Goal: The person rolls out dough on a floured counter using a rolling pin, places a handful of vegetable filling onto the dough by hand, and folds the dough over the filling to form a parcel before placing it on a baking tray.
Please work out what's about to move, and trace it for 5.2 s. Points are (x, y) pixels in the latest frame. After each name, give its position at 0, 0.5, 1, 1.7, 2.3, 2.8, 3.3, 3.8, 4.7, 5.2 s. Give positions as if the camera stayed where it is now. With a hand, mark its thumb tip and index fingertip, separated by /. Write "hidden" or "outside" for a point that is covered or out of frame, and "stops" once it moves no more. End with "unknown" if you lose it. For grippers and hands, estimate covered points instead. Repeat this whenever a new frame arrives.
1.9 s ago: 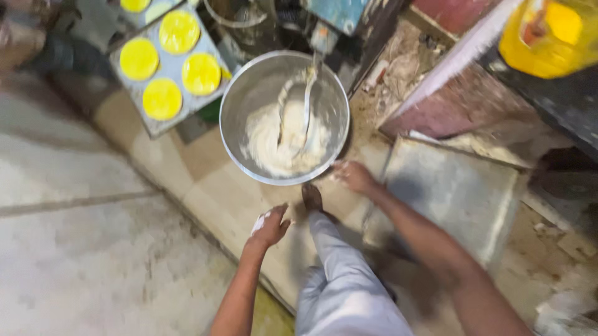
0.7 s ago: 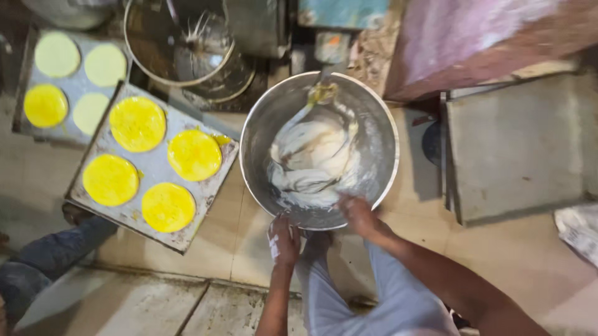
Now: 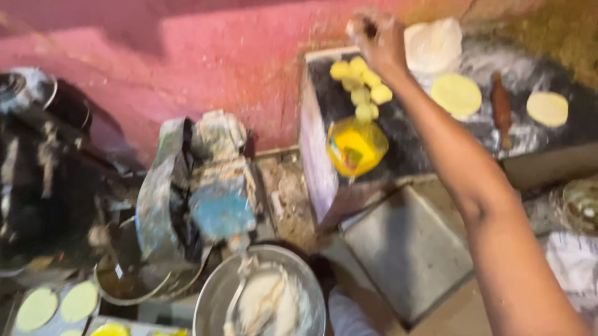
flat dough scraper: hidden hidden outside outside outside outside (299, 332) (347, 167) hidden hidden
right hand: (354, 28)/(356, 19) outside outside outside outside (305, 332)/(309, 328) (303, 335)/(305, 329) (357, 173)/(356, 160) (431, 127)/(429, 121) outside

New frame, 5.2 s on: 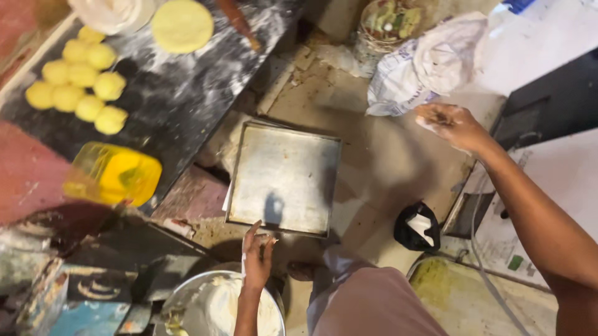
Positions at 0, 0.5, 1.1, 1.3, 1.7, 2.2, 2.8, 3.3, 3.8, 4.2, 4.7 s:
wooden rolling pin: (234, 15) (234, 15) (234, 15) (234, 15) (234, 15) (234, 15) (234, 15) (234, 15) (234, 15) outside outside
thick yellow dough disc: (181, 26) (181, 26) (181, 26) (181, 26) (181, 26) (178, 36) (259, 181) (256, 207) stops
left hand: (271, 240)/(265, 233) (308, 123)/(302, 117) (267, 91)/(256, 92) (247, 79)/(234, 81) (242, 82)/(230, 87) (230, 107)/(227, 136) (264, 187)/(258, 190) (266, 215)/(260, 223) (284, 161)/(273, 163) (262, 8)/(233, 7) outside
right hand: (420, 125)/(418, 112) (454, 99)/(449, 88) (334, 21)/(323, 23) outside (152, 40)/(126, 15) (165, 18)/(159, 18) (249, 170)/(240, 171) (248, 192)/(234, 186) (285, 128)/(271, 126) outside outside

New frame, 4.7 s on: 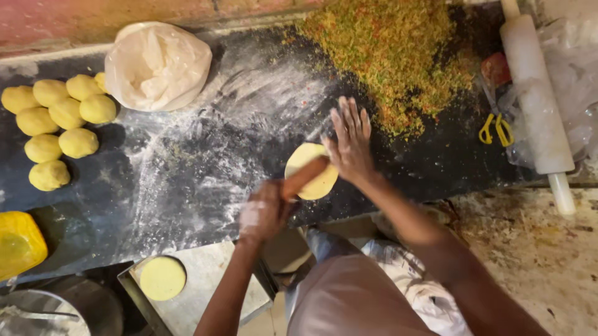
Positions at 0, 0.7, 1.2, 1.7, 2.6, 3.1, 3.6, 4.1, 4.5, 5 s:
wooden rolling pin: (303, 177) (298, 193) (219, 183) (285, 169) (261, 142) (285, 174) (257, 205) (137, 196) (99, 195) (99, 195)
thin yellow dough round: (311, 171) (311, 171) (279, 167) (274, 165) (274, 165) (274, 165) (274, 165) (264, 158) (238, 172) (251, 161)
left hand: (289, 200)/(275, 184) (279, 213)/(268, 200) (226, 201)/(208, 206) (268, 184)/(250, 171) (225, 124)/(216, 123) (260, 177)/(250, 162) (234, 224)/(224, 211) (148, 221)/(118, 222) (193, 211)/(180, 200) (254, 168)/(248, 148)
right hand: (331, 137)/(341, 109) (347, 150)/(356, 130) (295, 152)/(296, 134) (311, 143)/(303, 133) (288, 103)/(290, 100) (319, 158)/(319, 154) (315, 167)/(322, 156) (254, 134)/(250, 134) (254, 206)/(247, 192) (294, 188)/(295, 178)

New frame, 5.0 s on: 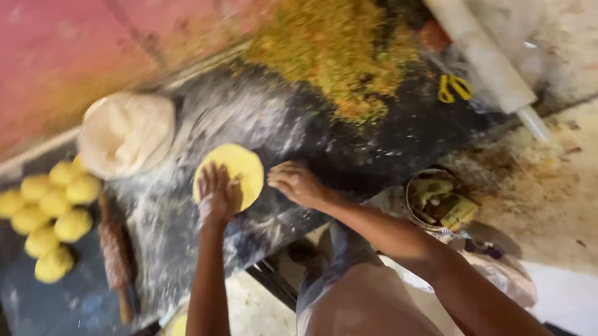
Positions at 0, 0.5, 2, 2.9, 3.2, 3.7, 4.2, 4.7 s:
thin yellow dough round: (229, 177) (216, 177) stops
handful of vegetable filling: hidden hidden (341, 68) (205, 156) (202, 183) (213, 185) (223, 168) (223, 168)
left hand: (234, 182)/(222, 166) (277, 91)/(258, 70) (314, 53)/(292, 41) (161, 200)/(171, 175) (161, 193)/(181, 169) (180, 185)/(190, 168) (245, 117)/(233, 102) outside
right hand: (273, 189)/(273, 180) (339, 27)/outside (340, 92)/(332, 68) (201, 166)/(198, 147) (212, 198)/(188, 176) (205, 169)/(200, 159) (306, 69)/(306, 64) (348, 40)/(354, 24)

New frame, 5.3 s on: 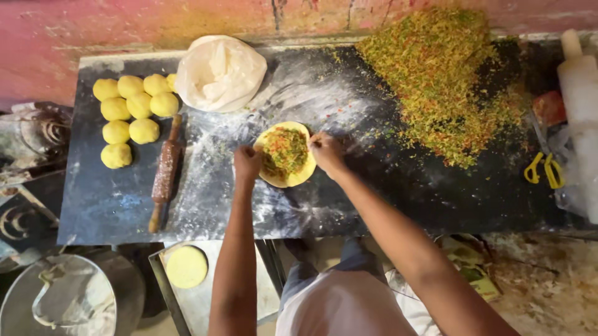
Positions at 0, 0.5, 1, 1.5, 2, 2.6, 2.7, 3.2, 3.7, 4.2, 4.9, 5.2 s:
thin yellow dough round: (285, 154) (270, 161) (243, 180) (242, 179) (250, 177) (242, 175) (242, 173) (238, 178) (234, 177) (241, 183) (247, 185) (246, 185)
handful of vegetable filling: (284, 151) (269, 160) (240, 179) (239, 176) (243, 173) (238, 176) (236, 174) (233, 177) (229, 191) (235, 195) (241, 196) (241, 197)
left hand: (258, 151)/(253, 156) (242, 156)/(245, 155) (235, 172)/(233, 168) (248, 183)/(244, 174) (242, 175)/(239, 171) (237, 173)/(233, 167) (236, 173)/(233, 168) (233, 173)/(230, 171) (223, 170)/(215, 164) (233, 168)/(230, 160) (239, 167)/(241, 164) (238, 167)/(239, 163)
right hand: (309, 141)/(311, 141) (296, 149)/(295, 146) (251, 175)/(254, 171) (252, 178)/(244, 159) (245, 164)/(240, 156) (246, 164)/(237, 157) (245, 159)/(240, 161) (236, 147)/(229, 143) (241, 171)/(230, 167) (243, 161)/(237, 161) (259, 170)/(255, 161) (256, 169)/(247, 163)

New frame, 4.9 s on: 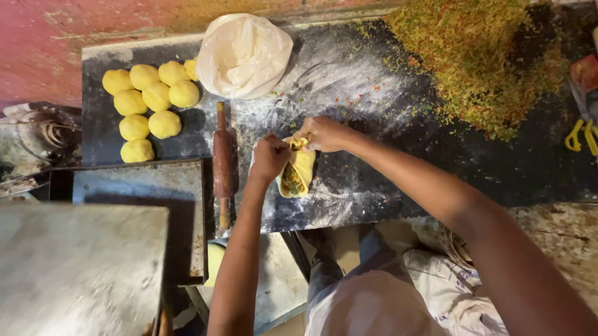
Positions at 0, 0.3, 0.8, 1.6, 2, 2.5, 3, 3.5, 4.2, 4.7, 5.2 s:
thin yellow dough round: (296, 168) (295, 168) (294, 166) (291, 179) (293, 172) (304, 170) (300, 180) (303, 179) (302, 172) (298, 174) (289, 175)
handful of vegetable filling: (292, 179) (292, 180) (294, 174) (305, 176) (305, 165) (310, 164) hidden hidden hidden hidden hidden
left hand: (285, 150)/(286, 147) (284, 150)/(284, 145) (285, 147)/(286, 144) (280, 191)/(267, 172) (288, 184)/(277, 163) (292, 183)/(283, 162) (296, 177)/(291, 152) (297, 177)/(300, 155) (296, 175)/(299, 160) (291, 175)/(294, 156) (276, 170)/(255, 148)
right hand: (306, 151)/(300, 143) (301, 150)/(291, 145) (291, 141)/(291, 136) (275, 180)/(266, 176) (301, 170)/(306, 157) (371, 107)/(397, 80) (315, 172)/(294, 165) (312, 168)/(306, 165) (306, 181)/(304, 163) (299, 172)/(299, 166) (290, 177)/(292, 163)

